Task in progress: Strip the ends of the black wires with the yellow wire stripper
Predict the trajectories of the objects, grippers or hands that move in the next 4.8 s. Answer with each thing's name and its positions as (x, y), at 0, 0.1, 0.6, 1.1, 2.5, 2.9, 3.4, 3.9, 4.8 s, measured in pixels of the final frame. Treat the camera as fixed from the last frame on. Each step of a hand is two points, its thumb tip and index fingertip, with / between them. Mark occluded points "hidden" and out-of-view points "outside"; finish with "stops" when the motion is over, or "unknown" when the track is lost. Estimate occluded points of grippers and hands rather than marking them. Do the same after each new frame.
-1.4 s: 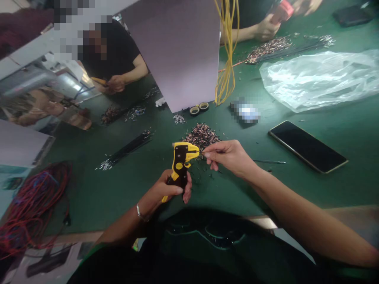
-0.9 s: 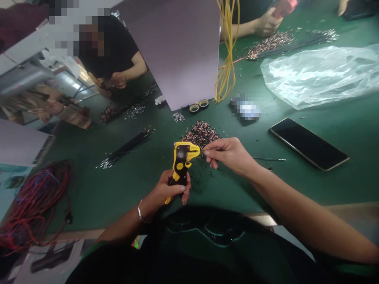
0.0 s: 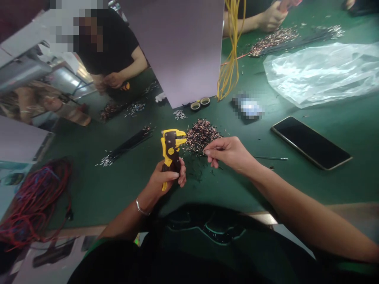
yellow and black wire stripper: (171, 151) (171, 151) (178, 154) (177, 156) (183, 163) (183, 165) (183, 163) (178, 157) (179, 161)
short black wire piece: (204, 152) (202, 153) (198, 156) (199, 152) (194, 164) (194, 164) (195, 163) (200, 148) (201, 151)
left hand: (179, 175)/(183, 163) (181, 174)/(183, 161) (181, 182)/(191, 163) (179, 185)/(193, 164) (190, 189)/(195, 174) (192, 184)/(191, 177) (192, 180)/(188, 177) (179, 184)/(190, 173) (176, 190)/(190, 180)
right hand: (203, 153)/(205, 155) (202, 155)/(204, 158) (201, 157)/(198, 160) (203, 153)/(198, 154) (197, 167)/(195, 178) (200, 165)/(197, 174) (201, 163)/(196, 169) (205, 149)/(203, 151) (201, 153)/(205, 152)

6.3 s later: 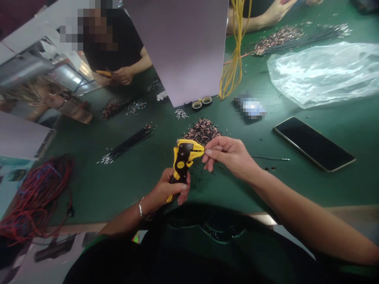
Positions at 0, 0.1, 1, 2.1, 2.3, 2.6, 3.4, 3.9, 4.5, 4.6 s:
yellow and black wire stripper: (181, 164) (181, 164) (182, 161) (182, 162) (183, 161) (181, 157) (185, 155) (185, 159) stops
left hand: (189, 187)/(189, 183) (190, 188)/(189, 184) (189, 186)/(195, 176) (192, 183)/(189, 182) (192, 184)/(192, 178) (185, 184)/(192, 174) (175, 191)/(196, 162) (176, 197)/(198, 167) (180, 197)/(197, 175) (181, 196)/(196, 177)

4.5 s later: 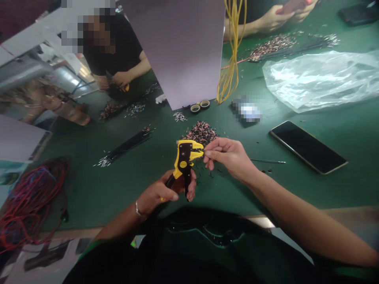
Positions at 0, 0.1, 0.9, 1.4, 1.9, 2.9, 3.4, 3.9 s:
short black wire piece: (204, 151) (204, 151) (204, 151) (203, 151) (203, 152) (204, 153) (185, 170) hidden
left hand: (178, 200)/(195, 178) (180, 199)/(194, 180) (185, 198)/(195, 181) (185, 196)/(194, 181) (185, 196)/(194, 181) (192, 194)/(193, 185) (189, 183)/(187, 174) (196, 186)/(189, 178)
right hand: (205, 153)/(207, 152) (204, 153)/(207, 152) (204, 153)/(208, 152) (204, 153)/(208, 152) (203, 153)/(208, 153) (202, 154)/(207, 154) (187, 172)/(197, 177) (174, 182)/(184, 178)

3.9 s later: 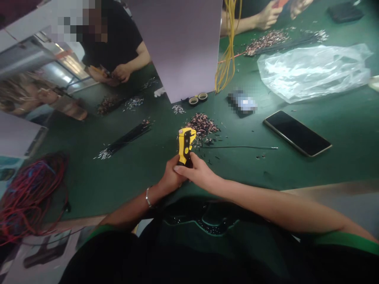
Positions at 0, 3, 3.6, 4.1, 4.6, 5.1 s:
yellow and black wire stripper: (185, 151) (223, 109) (222, 113) (221, 111) (212, 115) (190, 144)
left hand: (196, 170)/(189, 165) (193, 144)/(194, 144) (195, 144)/(196, 143) (190, 140)/(191, 140) (187, 139)/(188, 134) (183, 144)/(185, 140)
right hand: (175, 168)/(184, 164) (213, 137)/(213, 113) (213, 135)/(213, 118) (213, 136)/(214, 115) (207, 142)/(204, 126) (201, 160)/(196, 156)

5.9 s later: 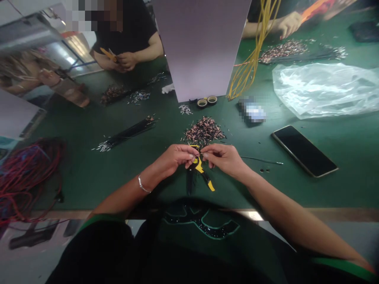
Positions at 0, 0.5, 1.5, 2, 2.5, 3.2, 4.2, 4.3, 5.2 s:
yellow and black wire stripper: (196, 163) (196, 163) (196, 163) (196, 163) (196, 163) (194, 158) (200, 146) (201, 145) (204, 143)
short black wire piece: (200, 153) (200, 157) (199, 157) (201, 159) (196, 153) (189, 144) (197, 154) (197, 153) (188, 142)
left hand: (194, 158)/(198, 155) (197, 159)/(196, 160) (200, 160)/(198, 162) (201, 162)/(200, 164) (195, 155)/(196, 156) (188, 144)/(190, 144) (196, 157)/(196, 154) (197, 157)/(196, 153) (188, 143)/(190, 143)
right hand: (203, 155)/(201, 153) (205, 156)/(203, 160) (199, 156)/(200, 156) (202, 156)/(204, 158) (205, 152)/(209, 156) (205, 165)/(206, 164) (205, 160)/(203, 149) (204, 163)/(201, 155) (205, 168)/(198, 154)

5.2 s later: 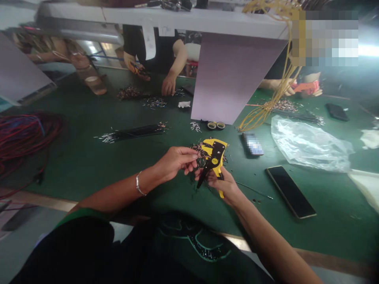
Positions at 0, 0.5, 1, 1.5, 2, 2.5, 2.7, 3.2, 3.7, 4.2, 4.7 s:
yellow and black wire stripper: (214, 160) (215, 162) (211, 164) (210, 166) (211, 167) (209, 167) (209, 167) (208, 170) (207, 170) (206, 171) (209, 169)
short black wire piece: (199, 155) (202, 160) (202, 165) (202, 165) (203, 164) (202, 165) (203, 165) (201, 168) (200, 170) (200, 170) (203, 169)
left hand: (199, 156)/(200, 157) (202, 161)/(199, 163) (204, 166)/(202, 162) (203, 167)/(201, 163) (204, 165)/(202, 165) (204, 166)/(202, 166) (204, 166)/(202, 167) (205, 171)/(203, 169) stops
right hand: (208, 184)/(205, 169) (210, 182)/(206, 171) (210, 183)/(208, 176) (208, 185)/(205, 171) (210, 185)/(206, 174) (207, 187)/(204, 176) (206, 186)/(204, 173) (207, 185)/(207, 168) (207, 185)/(207, 168) (206, 185)/(206, 171) (206, 184)/(206, 177)

